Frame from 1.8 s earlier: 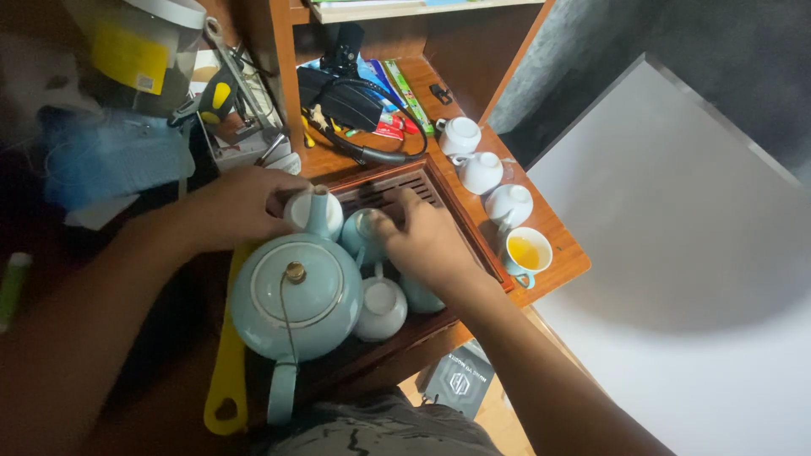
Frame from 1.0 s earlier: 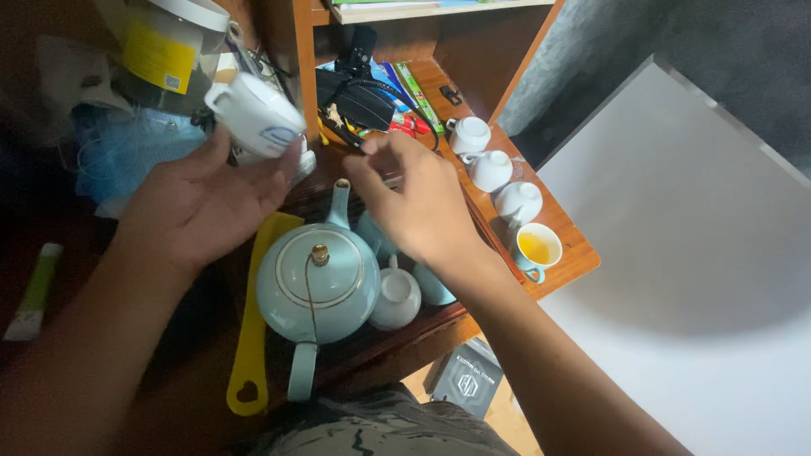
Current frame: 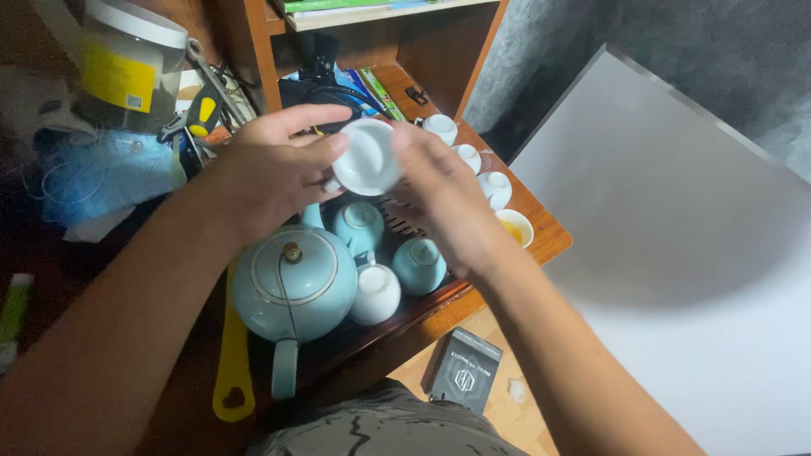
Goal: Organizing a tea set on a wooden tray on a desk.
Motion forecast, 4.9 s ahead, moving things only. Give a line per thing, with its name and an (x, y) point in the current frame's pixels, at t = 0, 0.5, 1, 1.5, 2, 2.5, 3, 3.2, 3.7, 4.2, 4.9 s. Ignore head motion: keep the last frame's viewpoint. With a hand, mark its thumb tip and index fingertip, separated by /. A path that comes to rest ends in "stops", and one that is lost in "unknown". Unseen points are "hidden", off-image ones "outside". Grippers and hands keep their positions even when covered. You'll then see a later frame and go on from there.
white straight-sided teacup: (367, 157) (439, 169) (425, 201) (373, 216) (358, 219) (356, 242) (343, 241) stops
light blue teacup: (359, 227) (359, 227) (358, 229) (278, 211) (254, 234) stops
yellow plastic comb: (233, 336) (233, 336) (233, 336) (233, 336) (233, 336) (227, 334) (111, 271) (105, 218) outside outside hidden
left hand: (342, 141)/(350, 118) (412, 140)/(421, 111) (364, 227)/(341, 214) (295, 197)/(258, 198) (220, 324)/(188, 336) (240, 364)/(203, 369) (114, 319)/(131, 315) (110, 263)/(144, 262) (11, 89)/(75, 121) outside unknown
right hand: (387, 157)/(383, 122) (451, 147)/(443, 166) (421, 191)/(436, 192) (364, 214)/(395, 198) (352, 224)/(377, 191) (352, 257)/(374, 199) (341, 232)/(357, 178) (215, 164)/(248, 153) (41, 138)/(78, 178) outside unknown

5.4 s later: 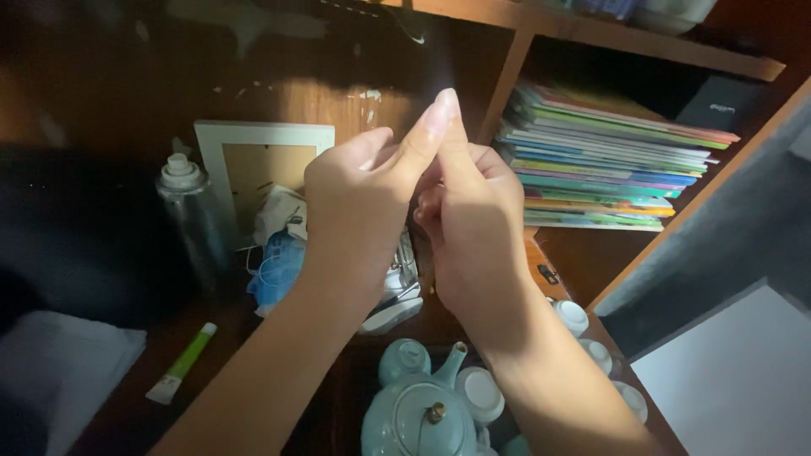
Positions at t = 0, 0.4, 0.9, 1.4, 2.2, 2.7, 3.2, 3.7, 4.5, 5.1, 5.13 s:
white straight-sided teacup: (479, 394) (479, 394) (479, 394) (479, 394) (479, 394) (466, 375) (433, 362) (438, 356) stops
light blue teacup: (404, 361) (404, 361) (404, 361) (385, 354) (361, 384) (371, 374) (369, 387) (371, 379) (374, 368) stops
light blue teacup: outside outside outside outside outside outside outside outside (530, 447) outside outside
left hand: (437, 115)/(406, 182) (387, 164)/(356, 147) (384, 297)/(385, 290) (395, 362)/(410, 342) (367, 331)/(373, 327) (357, 378)/(365, 347) (360, 366)/(357, 367) (461, 312)/(450, 318) (502, 410)/(486, 402) (478, 377)/(480, 370) (477, 375)/(478, 369)
right hand: (455, 115)/(431, 175) (511, 171)/(510, 206) (551, 347)/(542, 357) (531, 365)/(527, 393) (590, 376)/(581, 389) (465, 391)/(486, 371) (454, 385)/(456, 353) (549, 392)/(548, 378) (530, 455)/(566, 439) (507, 444)/outside (505, 444)/outside

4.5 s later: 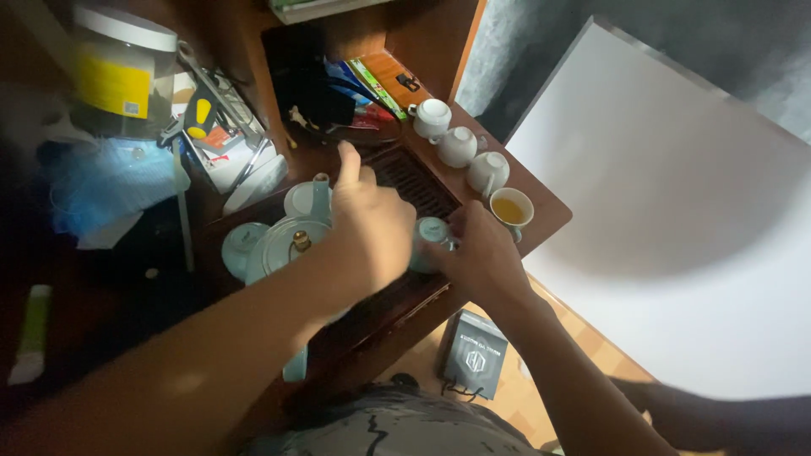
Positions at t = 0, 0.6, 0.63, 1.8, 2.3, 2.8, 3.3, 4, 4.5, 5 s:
light blue teacup: (431, 243) (402, 269) (398, 271) (392, 277) (391, 282) (398, 277) (396, 274) stops
white rounded teacup: (488, 172) (488, 172) (488, 172) (488, 172) (488, 172) (488, 172) (488, 172) (494, 183) (507, 185) (488, 149)
left hand: (394, 225)/(381, 225) (362, 206)/(366, 200) (360, 204)/(364, 200) (375, 226)/(376, 190) (245, 145)/(257, 154) (323, 219)/(315, 208) (392, 210)/(387, 208) (474, 215)/(449, 186) (479, 202)/(446, 181) (462, 203)/(441, 190)
right hand: (430, 248)/(457, 223) (403, 248)/(418, 265) (401, 248)/(419, 273) (387, 300)/(421, 259) (389, 296)/(416, 240) (396, 273)/(422, 252) (418, 232)/(447, 221) (470, 187)/(485, 172) (500, 192)/(498, 169) (487, 142)/(490, 128)

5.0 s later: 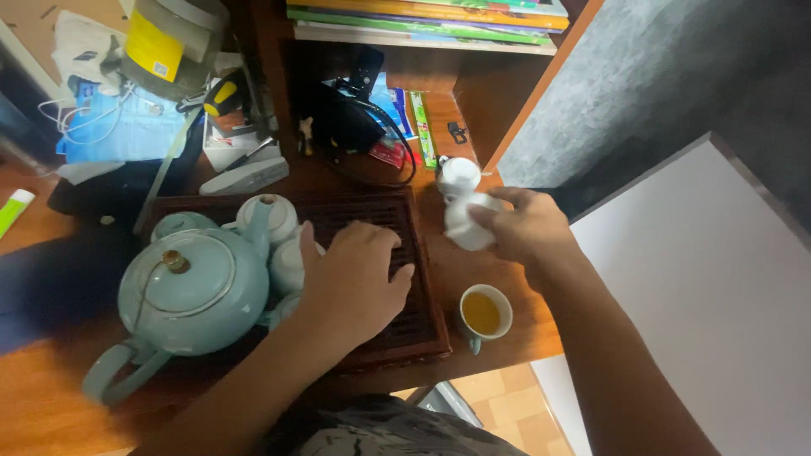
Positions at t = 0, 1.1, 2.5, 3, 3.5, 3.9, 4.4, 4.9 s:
white rounded teacup: (289, 265) hidden (313, 271) (296, 266) (288, 272) stops
white rounded teacup: (470, 220) (339, 225) (333, 228) (333, 228) (341, 228) (328, 229) (316, 229) (317, 226)
left hand: (406, 269)/(394, 246) (326, 286)/(327, 280) (319, 350)/(324, 335) (319, 355)/(314, 330) (305, 351)/(306, 326) (306, 346)/(311, 326) (302, 335)/(309, 315) (187, 213)/(198, 205)
right hand: (474, 212)/(493, 198) (341, 243)/(365, 204) (323, 290)/(329, 249) (304, 275)/(322, 243) (349, 246)/(364, 204) (345, 246)/(350, 202) (326, 251)/(343, 200) (330, 231)/(352, 200)

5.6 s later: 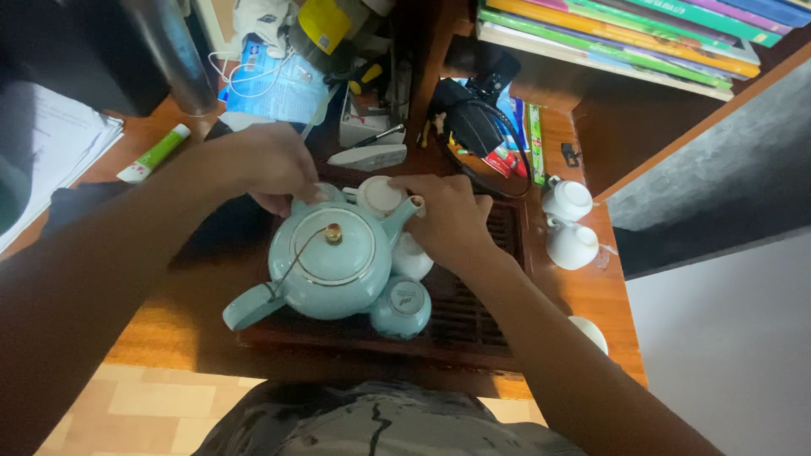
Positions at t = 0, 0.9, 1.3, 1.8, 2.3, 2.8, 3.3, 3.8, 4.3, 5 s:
white straight-sided teacup: (380, 198) (380, 198) (380, 198) (380, 198) (380, 198) (377, 196) (373, 197) (395, 207) stops
left hand: (316, 199)/(312, 194) (357, 186)/(321, 172) (310, 204)/(327, 185) (308, 193)/(313, 181) (334, 164)/(331, 164) (361, 202)/(347, 190) (365, 198)/(355, 187) (377, 126)/(387, 125) (360, 257)/(374, 220) (266, 306)/(233, 312)
right hand: (409, 231)/(393, 189) (406, 218)/(406, 185) (390, 219)/(393, 188) (380, 218)/(391, 190) (443, 216)/(460, 183) (439, 233)/(454, 198) (433, 231)/(453, 195) (470, 220)/(474, 206) (406, 327)/(413, 278) (405, 340)/(410, 282)

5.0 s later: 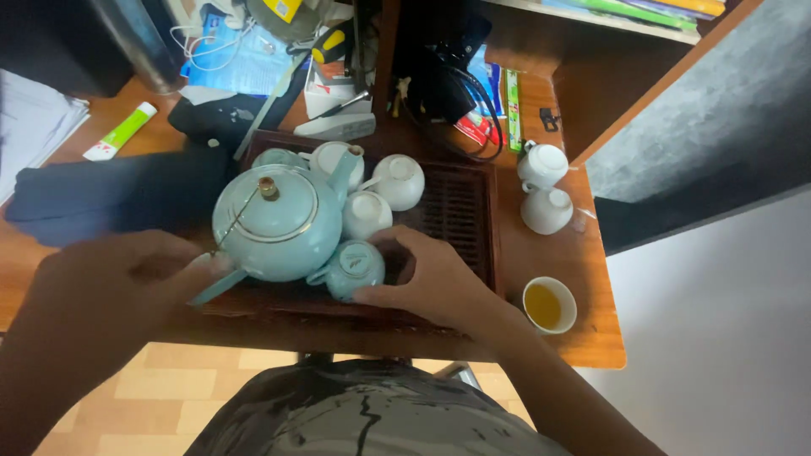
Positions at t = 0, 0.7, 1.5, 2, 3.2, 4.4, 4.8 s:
light blue teacup: (279, 161) (279, 161) (279, 161) (279, 161) (295, 168) stops
light blue teapot: (276, 222) (248, 241) (260, 239) (249, 250) (257, 244) stops
left hand: (220, 270)/(191, 279) (171, 311)/(151, 332) (186, 244)/(172, 242) (268, 287)/(206, 159) (288, 162)/(290, 145) stops
right hand: (362, 298)/(372, 243) (358, 294)/(375, 247) (351, 291)/(382, 247) (346, 296)/(374, 253) (375, 222)/(399, 197) (385, 229)/(379, 184) (380, 228)/(367, 180)

